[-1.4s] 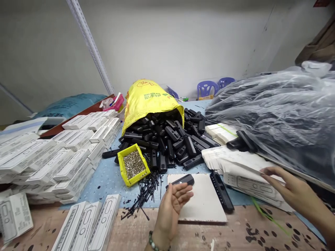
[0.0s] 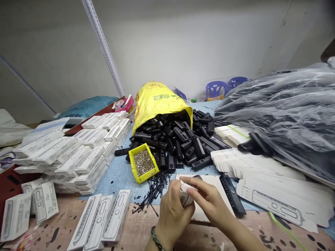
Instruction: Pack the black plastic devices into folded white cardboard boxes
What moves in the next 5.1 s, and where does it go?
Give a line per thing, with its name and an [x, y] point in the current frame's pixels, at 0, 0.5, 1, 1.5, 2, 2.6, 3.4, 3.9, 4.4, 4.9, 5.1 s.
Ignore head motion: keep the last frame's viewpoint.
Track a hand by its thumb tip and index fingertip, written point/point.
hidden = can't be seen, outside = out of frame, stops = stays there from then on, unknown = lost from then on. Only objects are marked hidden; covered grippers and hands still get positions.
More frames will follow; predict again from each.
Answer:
black plastic device: [196, 178] [196, 178] [187, 172] hidden hidden hidden hidden hidden hidden hidden hidden
white cardboard box: [186, 193] [177, 187] [156, 194] [141, 190] [168, 199] [162, 195] [156, 207] [106, 224] [115, 217] stops
black plastic device: hidden hidden hidden hidden hidden hidden hidden [181, 139] [182, 145] [190, 174] [195, 175]
left hand: [187, 200]/[183, 184] [172, 186]/[163, 164] [155, 205]/[153, 185] [150, 195]/[140, 184] [167, 216]/[171, 188] [175, 205]/[165, 180] [161, 207]/[157, 192] [133, 189]/[128, 178] [149, 158]/[149, 159] [166, 179]/[163, 177] [172, 183]/[170, 182]
right hand: [189, 189]/[181, 182] [190, 165]/[186, 163] [189, 179]/[183, 165] [169, 187]/[168, 190] [168, 172]/[169, 175] [170, 178]/[166, 166] [167, 201]/[162, 195] [172, 153]/[176, 142] [182, 152]/[181, 145] [192, 164]/[193, 161] [197, 164]/[200, 163]

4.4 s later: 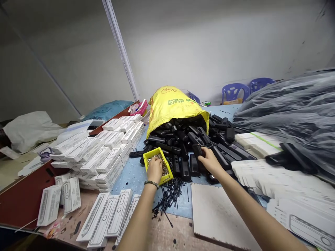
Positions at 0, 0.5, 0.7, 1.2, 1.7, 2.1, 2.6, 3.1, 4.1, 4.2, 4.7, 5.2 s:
black plastic device: [198, 151] [210, 185] [216, 187] [220, 193] [226, 199] [213, 193] [213, 189] [214, 190] [217, 191] stops
white cardboard box: hidden hidden hidden hidden hidden [248, 171] [250, 145] [211, 186] [210, 219] [204, 219] [198, 208] [191, 225]
left hand: [163, 162]/[164, 163] [183, 186]/[179, 184] [190, 192]/[186, 190] [197, 196]/[195, 198] [211, 215]/[205, 193] [206, 202]/[204, 190] [210, 191]/[208, 180] [232, 204]/[217, 174] outside/[226, 221] [223, 241]/[219, 215] [198, 216]/[196, 194] [187, 203]/[178, 178]
right hand: [199, 158]/[197, 151] [213, 173]/[212, 171] [219, 175]/[222, 173] [220, 182]/[226, 181] [218, 194]/[219, 190] [253, 171]/[247, 157] [247, 143]/[245, 143] [203, 186]/[205, 159] [225, 223]/[205, 193] [228, 206]/[212, 181] [206, 201]/[190, 186] [202, 190]/[195, 181]

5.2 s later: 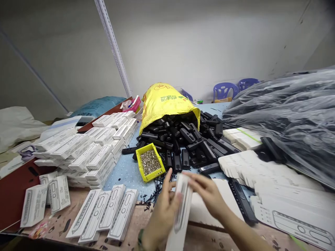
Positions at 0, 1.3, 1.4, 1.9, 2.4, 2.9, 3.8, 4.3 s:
black plastic device: [203, 178] [189, 181] [191, 174] [159, 180] [148, 194] [171, 187] hidden hidden
white cardboard box: [180, 211] [156, 194] [159, 196] [153, 195] [147, 195] [167, 195] [166, 197] [130, 203]
left hand: [177, 193]/[169, 171] [163, 202]/[153, 187] [163, 206]/[155, 187] [160, 195]/[153, 180] [155, 201]/[148, 186] [175, 202]/[167, 181] [173, 201]/[165, 186] [136, 202]/[129, 191]
right hand: [190, 180]/[185, 173] [194, 185]/[187, 173] [193, 179]/[188, 166] [165, 182]/[163, 169] [171, 178]/[169, 180] [171, 179]/[170, 183] [171, 197]/[166, 195] [183, 165]/[186, 151]

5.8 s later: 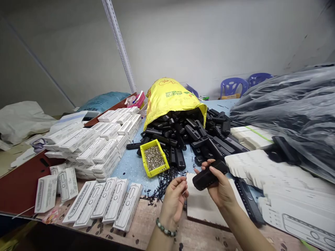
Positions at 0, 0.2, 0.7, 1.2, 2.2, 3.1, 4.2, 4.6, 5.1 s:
black plastic device: [210, 175] [214, 175] [211, 177] [244, 186] [209, 177] [209, 177] [209, 177] [209, 177] [171, 171]
white cardboard box: hidden hidden hidden [304, 228] [287, 209] [217, 201] [191, 192] [161, 195] [165, 183]
left hand: [187, 182]/[184, 179] [188, 182]/[186, 182] [189, 182]/[187, 184] [181, 181]/[182, 179] [201, 184]/[196, 168] [239, 228]/[232, 203] [193, 198]/[177, 168] [173, 195]/[164, 177] [169, 187]/[163, 171]
right hand: [210, 167]/[211, 162] [214, 166]/[216, 165] [210, 170]/[215, 171] [220, 179]/[227, 178] [305, 220]/[291, 195] [237, 209]/[228, 203] [198, 195]/[191, 185] [186, 184]/[180, 178] [177, 172]/[176, 160]

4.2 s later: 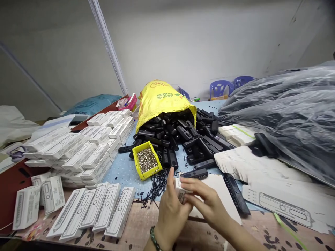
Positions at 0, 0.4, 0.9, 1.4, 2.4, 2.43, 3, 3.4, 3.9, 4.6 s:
black plastic device: [194, 175] [194, 175] [162, 171] hidden hidden hidden [164, 190] [167, 191] [171, 192] hidden
white cardboard box: [181, 190] [151, 196] [156, 184] [153, 187] [158, 194] [158, 194] [161, 193] [164, 198] [172, 198] [164, 206]
left hand: [184, 196]/[168, 168] [164, 195]/[155, 178] [161, 188]/[155, 173] [156, 197]/[153, 179] [166, 189]/[160, 177] [165, 189]/[159, 177] [164, 205]/[158, 182] [172, 207]/[161, 179] [177, 204]/[169, 183] [169, 202]/[163, 187]
right hand: [188, 193]/[182, 184] [178, 184]/[172, 178] [168, 172]/[167, 161] [175, 170]/[174, 171] [184, 186]/[181, 182] [182, 186]/[180, 184] [178, 174]/[178, 180] [175, 178]/[169, 164] [174, 183]/[169, 178] [178, 200]/[171, 191]

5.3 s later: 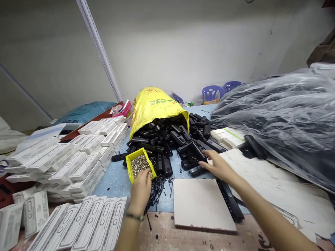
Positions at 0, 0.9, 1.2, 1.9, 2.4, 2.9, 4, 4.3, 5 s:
black plastic device: [199, 169] [188, 189] [188, 180] [197, 187] [193, 186] [198, 190] [195, 178] stops
white cardboard box: hidden hidden hidden hidden hidden hidden [219, 158] [217, 141] [220, 151]
left hand: [149, 174]/[150, 170] [142, 162]/[143, 163] [157, 178]/[157, 175] [173, 192]/[172, 193] [178, 192]/[178, 195] [175, 198]/[172, 188] outside/[297, 228] [256, 206]/[269, 191] unknown
right hand: [202, 162]/[203, 153] [192, 193]/[184, 186] [192, 173]/[195, 166] [195, 179]/[199, 176] [195, 176]/[200, 173] [191, 192]/[194, 189] [220, 160]/[215, 151] [217, 143]/[215, 137] [227, 118]/[219, 120]

